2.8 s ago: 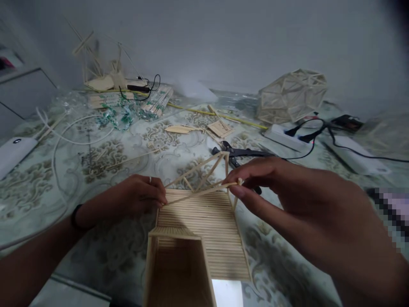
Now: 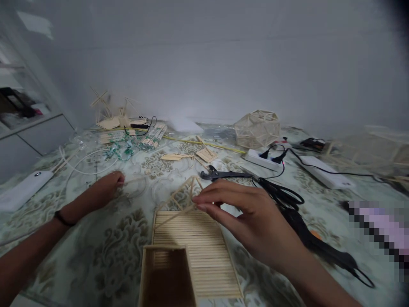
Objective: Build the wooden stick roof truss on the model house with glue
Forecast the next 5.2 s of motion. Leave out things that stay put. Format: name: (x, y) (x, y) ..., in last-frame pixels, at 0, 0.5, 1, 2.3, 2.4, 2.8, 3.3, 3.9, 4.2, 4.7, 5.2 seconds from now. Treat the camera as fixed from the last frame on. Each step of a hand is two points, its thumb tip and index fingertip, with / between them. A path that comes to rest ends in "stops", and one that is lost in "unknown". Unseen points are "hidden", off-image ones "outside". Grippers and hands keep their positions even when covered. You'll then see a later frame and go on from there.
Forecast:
thin wooden stick: (176, 216) (179, 213) (191, 208) (193, 211) (193, 210) (188, 211) (194, 207) stops
thin wooden stick: (131, 181) (170, 193) (182, 207) (193, 217) (195, 214) (194, 213) (194, 216) (195, 222) (193, 219) (196, 207) (197, 206)
left hand: (123, 182)/(120, 187) (176, 203)/(178, 209) (183, 213)/(187, 222) (186, 214)/(187, 229) (186, 214)/(186, 230) (183, 205)/(192, 213) (199, 212)/(195, 212) (196, 211)/(198, 219) stops
right hand: (200, 202)/(190, 207) (201, 200)/(193, 207) (201, 201)/(194, 191) (202, 206)/(189, 198) (202, 208)/(190, 202) (202, 206)/(190, 205) (201, 206)/(190, 205) (199, 205)/(196, 207) (202, 205)/(202, 213) stops

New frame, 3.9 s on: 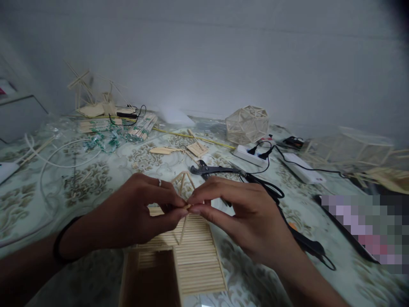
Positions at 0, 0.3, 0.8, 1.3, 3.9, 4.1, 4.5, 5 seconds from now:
thin wooden stick: (182, 209) (182, 209) (184, 207) (184, 207) (189, 201) (188, 202) (186, 198) (182, 197)
thin wooden stick: (183, 226) (182, 223) (185, 209) (187, 208) hidden hidden (188, 200) (185, 199)
left hand: (185, 210)/(187, 219) (185, 211)/(185, 219) (186, 210)/(186, 216) (186, 210)/(187, 216) (190, 204)/(184, 214) (192, 201)/(190, 213) (187, 203)/(181, 212) (181, 200)/(177, 215)
right hand: (189, 206)/(185, 208) (192, 205)/(192, 214) stops

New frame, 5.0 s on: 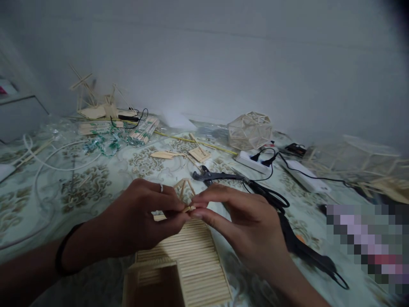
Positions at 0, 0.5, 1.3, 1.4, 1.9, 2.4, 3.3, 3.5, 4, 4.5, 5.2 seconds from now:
thin wooden stick: (190, 210) (186, 212) (186, 212) (186, 211) (182, 217) (184, 215) (186, 211) (187, 210) stops

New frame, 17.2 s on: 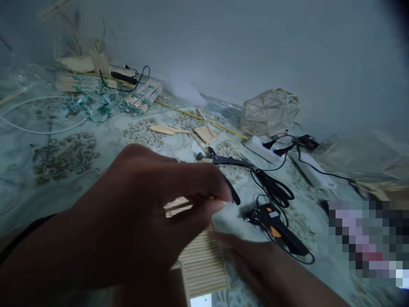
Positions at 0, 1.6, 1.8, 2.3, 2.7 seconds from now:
black hot glue gun: (276, 229) (365, 218) (326, 214) (299, 209) (297, 205)
left hand: (215, 194)/(223, 205) (201, 200)/(210, 213) (201, 199)/(205, 214) stops
right hand: (235, 245)/(218, 248) (293, 237)/(249, 189) (273, 228)/(244, 179) (244, 220)/(230, 186) (244, 215)/(228, 184)

